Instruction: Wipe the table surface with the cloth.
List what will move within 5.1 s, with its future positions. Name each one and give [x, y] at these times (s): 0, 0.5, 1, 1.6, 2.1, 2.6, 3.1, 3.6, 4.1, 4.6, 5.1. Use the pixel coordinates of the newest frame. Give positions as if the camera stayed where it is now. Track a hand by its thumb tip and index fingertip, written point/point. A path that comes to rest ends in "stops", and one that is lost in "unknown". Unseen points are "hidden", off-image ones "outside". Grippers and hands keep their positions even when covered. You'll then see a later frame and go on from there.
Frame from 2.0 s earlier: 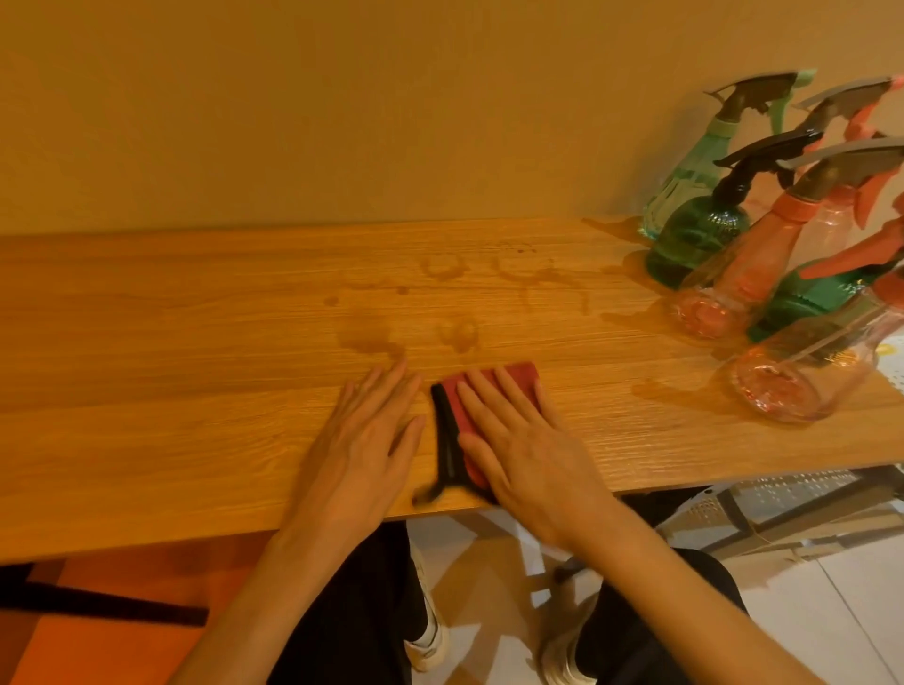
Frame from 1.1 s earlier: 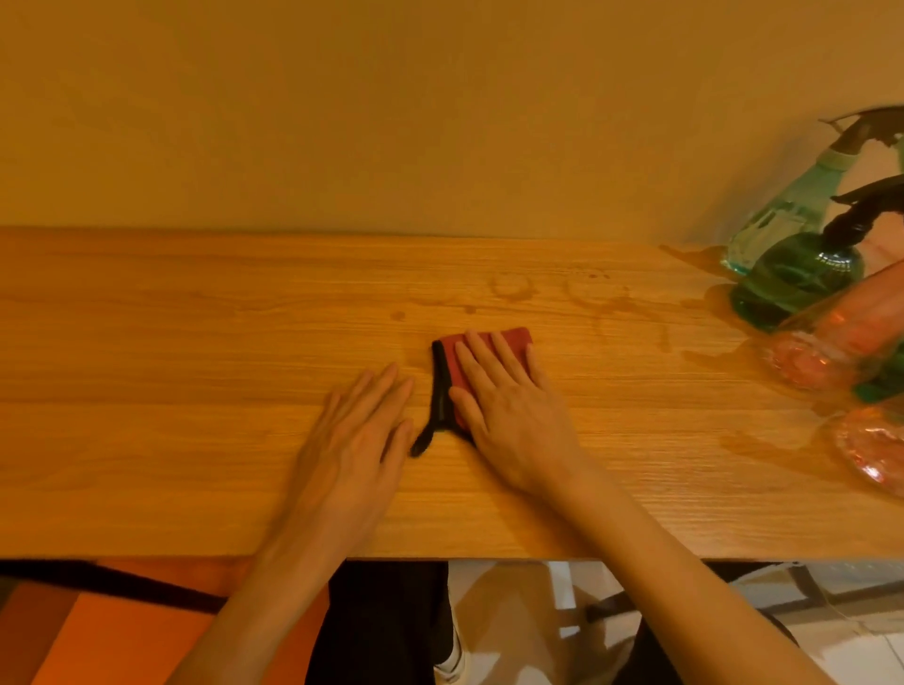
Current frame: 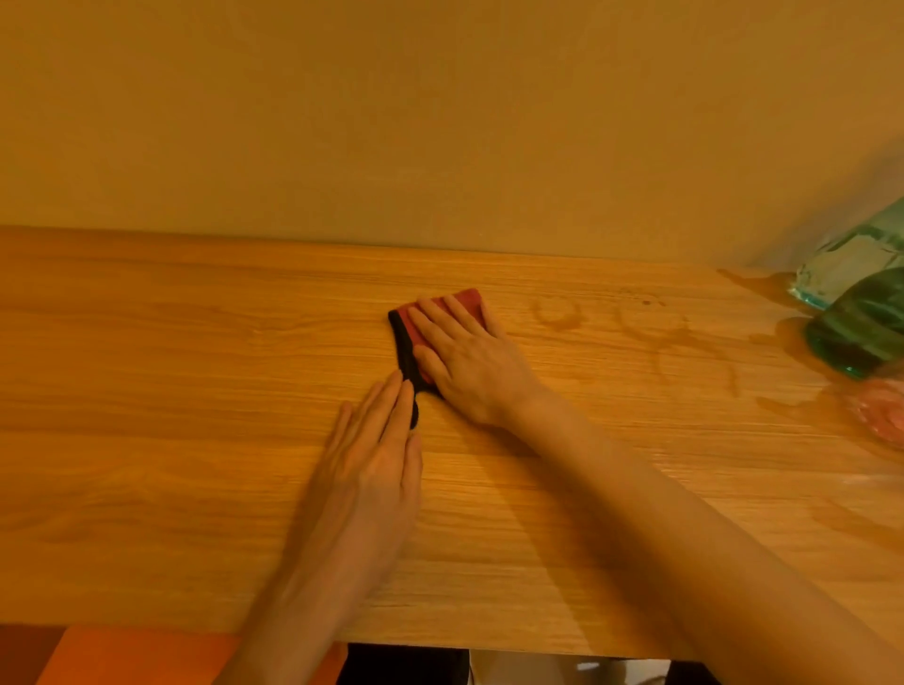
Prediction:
red cloth with black trim: [439, 336] [494, 347] [533, 369] [555, 343] [539, 356] [573, 311] [604, 370] [642, 403] [621, 318] [647, 308] [656, 373]
left hand: [419, 432]/[409, 375] [419, 434]/[413, 376] [431, 430]/[428, 372] [499, 418]/[499, 368] [506, 430]/[500, 371] [508, 430]/[499, 362] [571, 406]/[559, 352] [575, 421]/[557, 359] [574, 421]/[554, 361] [575, 417]/[555, 362] [564, 421]/[553, 366]
right hand: [418, 345]/[411, 301] [469, 355]/[467, 308] [511, 374]/[511, 325] [537, 349]/[535, 305] [523, 356]/[517, 310] [556, 313]/[556, 275] [594, 367]/[588, 319] [643, 407]/[630, 347] [609, 319]/[609, 281] [632, 310]/[635, 276] [651, 370]/[646, 324]

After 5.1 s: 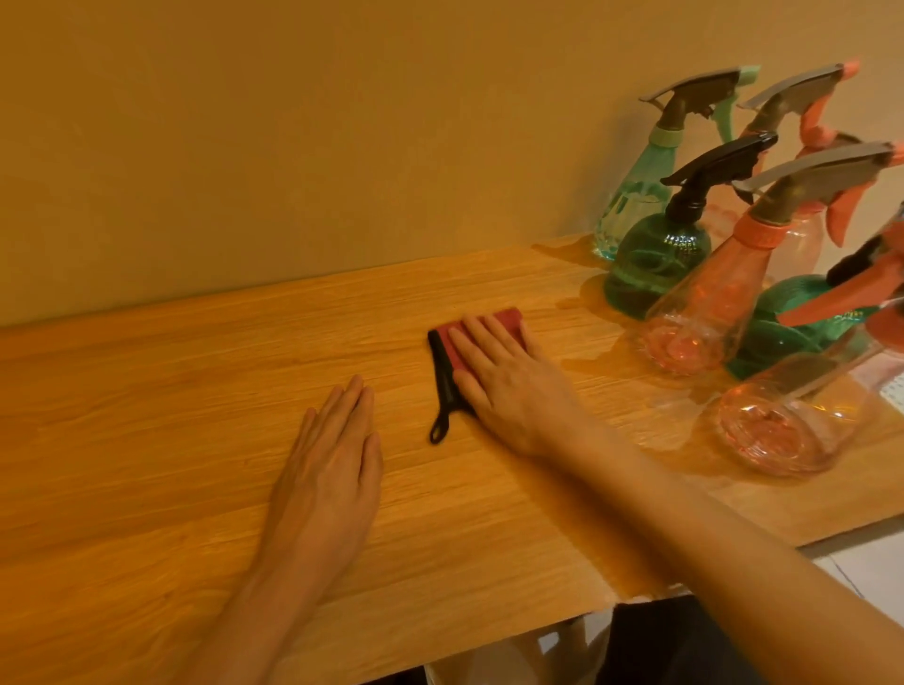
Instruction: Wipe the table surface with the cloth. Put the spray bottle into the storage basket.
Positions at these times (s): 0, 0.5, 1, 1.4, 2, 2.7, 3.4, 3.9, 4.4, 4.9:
red cloth with black trim: [477, 359] [546, 330] [513, 460] [464, 478] [457, 496] [457, 496] [457, 496] [457, 496] hidden hidden
clear pink spray bottle: [812, 395] [812, 395] [812, 395] [812, 395] [812, 395] [793, 416] [867, 439] outside outside outside
clear coral spray bottle: [713, 294] [713, 294] [713, 294] [713, 294] [713, 294] [705, 293] [786, 312] outside outside outside
left hand: [374, 435]/[367, 380] [371, 427]/[360, 374] [401, 472]/[385, 409] [399, 479]/[388, 419] [606, 382]/[589, 303] [776, 291]/[749, 230] [859, 286]/[833, 217] outside outside outside
right hand: [456, 361]/[453, 316] [524, 333]/[525, 293] [495, 495]/[480, 405] [424, 506]/[430, 427] [740, 479]/[697, 405] [865, 346]/[882, 289] outside outside outside outside

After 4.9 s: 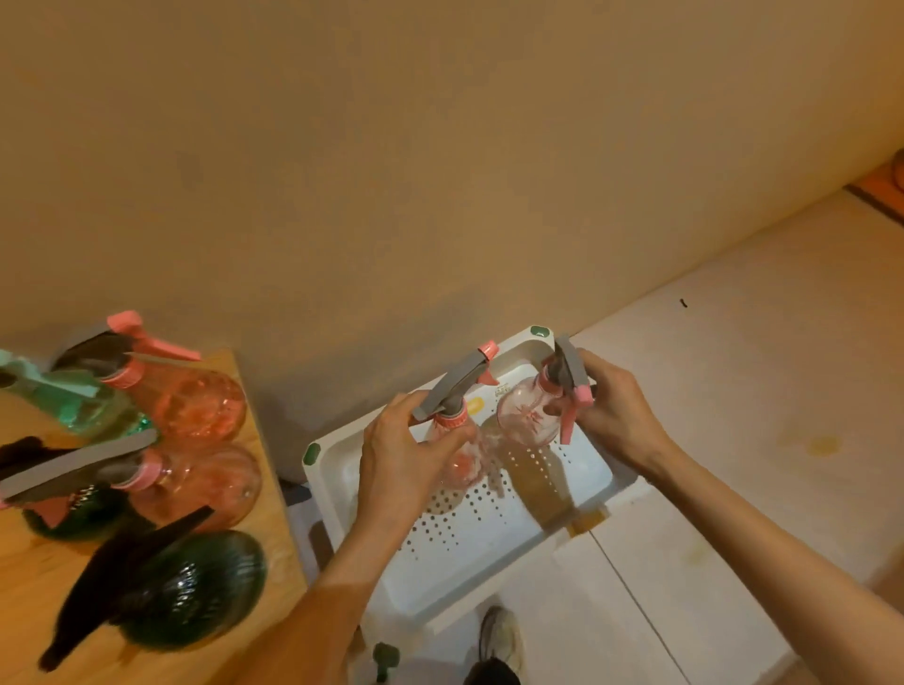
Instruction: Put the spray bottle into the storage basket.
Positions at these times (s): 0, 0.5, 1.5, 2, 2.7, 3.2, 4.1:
clear pink spray bottle: [540, 403] [517, 378] [523, 377] stops
clear coral spray bottle: [455, 445] [469, 409] stops
left hand: [475, 423]/[452, 395] [489, 399]/[470, 367] [498, 399]/[466, 364] [501, 403]/[474, 377] [496, 405]/[466, 373] [458, 419]/[433, 373] outside/[122, 679]
right hand: [549, 400]/[544, 381] [543, 365]/[529, 358] [540, 368]/[526, 352] [544, 359]/[524, 339] [551, 346]/[527, 324] [528, 342]/[519, 300] [171, 631]/[144, 521]

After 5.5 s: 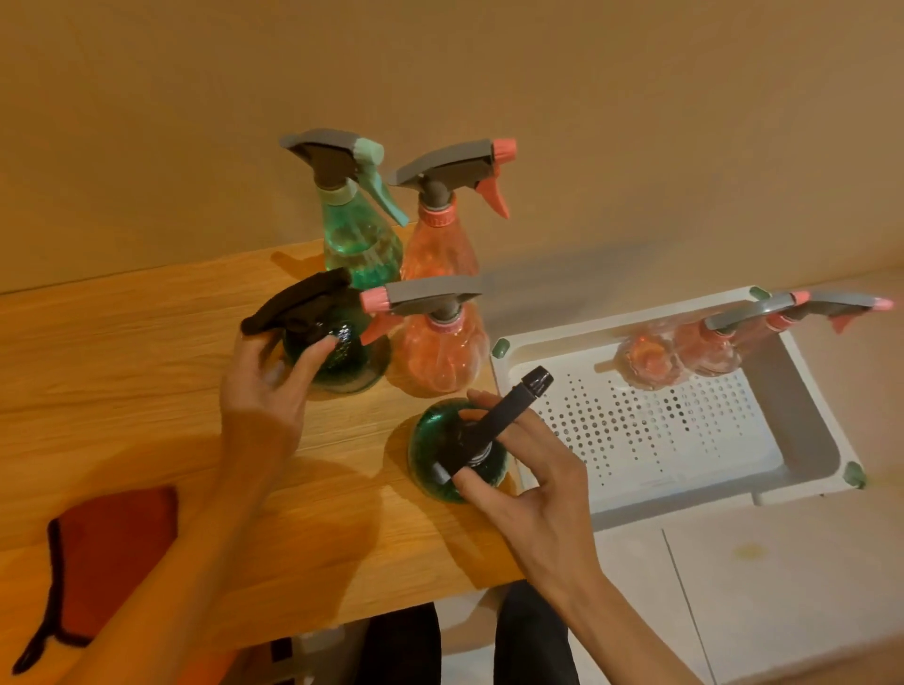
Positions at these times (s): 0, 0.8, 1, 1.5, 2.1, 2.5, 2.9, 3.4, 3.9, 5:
green bottle with long black spout: [459, 448] [584, 439] [585, 431] [608, 430] [711, 439] [693, 437] [673, 434] [691, 433] [734, 404] [758, 403]
dark green spray bottle with black trigger: [336, 343] [398, 431] [370, 452] [477, 522] [629, 389] [611, 370] stops
left hand: [326, 344]/[307, 308] [370, 436]/[388, 407] [350, 463]/[324, 422] [462, 538]/[471, 500] [641, 388]/[647, 363] [626, 368]/[609, 339] [627, 373]/[609, 340] [637, 427]/[611, 405] [733, 430]/[724, 385] [738, 426]/[734, 381]
right hand: [451, 462]/[452, 416] [619, 452]/[604, 403] [615, 442]/[604, 395] [626, 441]/[642, 397] [758, 439]/[743, 409] [732, 436]/[719, 410] [699, 435]/[700, 410] [712, 432]/[717, 412] [758, 401]/[769, 384] [797, 439]/[828, 424]

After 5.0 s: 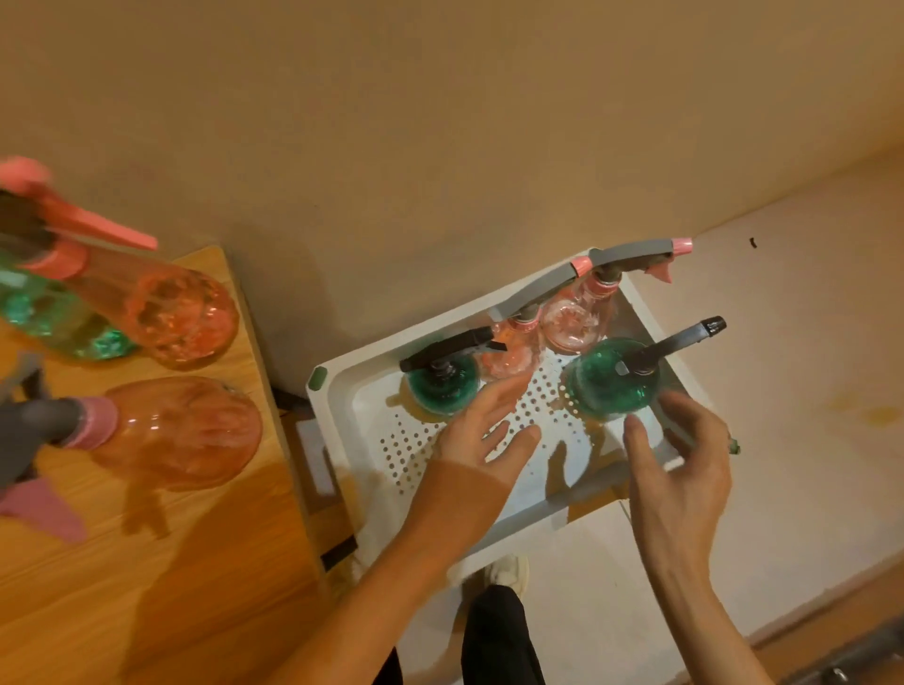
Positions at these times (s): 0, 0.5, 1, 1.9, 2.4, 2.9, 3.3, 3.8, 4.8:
clear pink spray bottle: [167, 431] [167, 431] [156, 425] [187, 441] [231, 421] [309, 437] [494, 436] [540, 414] [543, 416]
clear coral spray bottle: [148, 301] [148, 301] [148, 301] [148, 301] [149, 296] [162, 338] [261, 418] [423, 457] [467, 465]
left hand: [536, 424]/[529, 371] [174, 555]/[204, 485] outside [79, 429]/[62, 374] [142, 317]/[97, 269] [149, 341]/[115, 310] [246, 453]/[219, 415] [429, 474]/[410, 481] [476, 477]/[465, 448]
right hand: [628, 418]/[658, 393] [199, 465]/[226, 384] [10, 472]/[92, 392] [62, 479]/[135, 398] [135, 453]/[187, 395] [242, 462]/[285, 394] [459, 447]/[505, 391] [517, 403]/[560, 384] [526, 421]/[564, 376]

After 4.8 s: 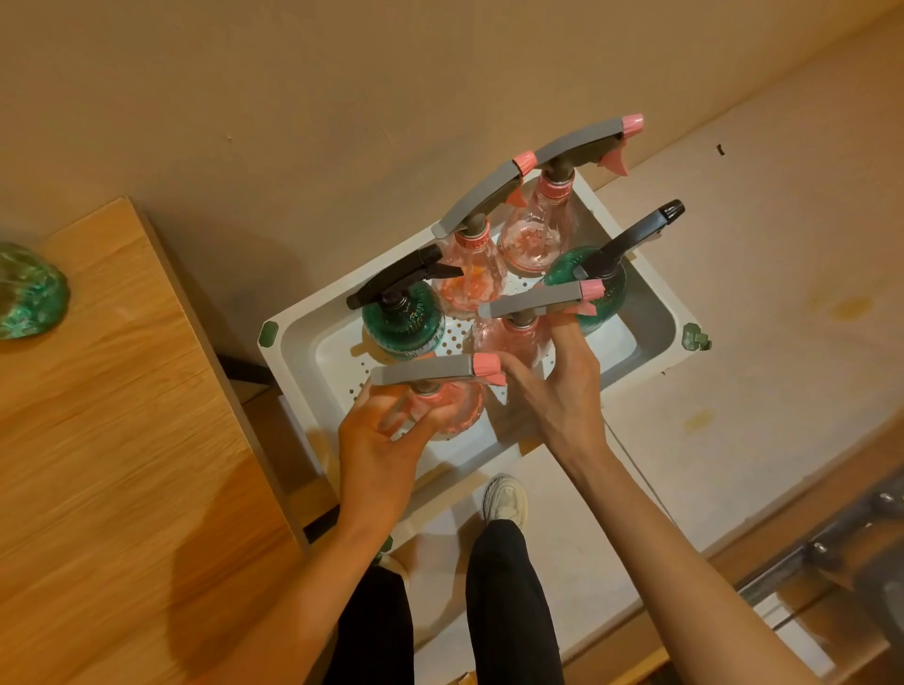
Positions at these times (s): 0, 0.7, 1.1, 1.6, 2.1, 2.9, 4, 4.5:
clear coral spray bottle: [441, 400] [449, 390] [446, 384] [457, 369] stops
light green spray bottle: [28, 292] [28, 292] [28, 292] [28, 292] [28, 292] [29, 285] [359, 379] [368, 376]
left hand: [448, 407]/[434, 380] [464, 391]/[455, 385] [465, 387]/[450, 368] [406, 409]/[363, 347] outside outside [340, 385]/[327, 342] [340, 384]/[322, 346]
right hand: [493, 344]/[527, 293] [493, 371]/[479, 345] [489, 360]/[473, 337] [556, 361]/[524, 318] outside/[18, 235] outside [329, 373]/[321, 349] [343, 357]/[322, 340]

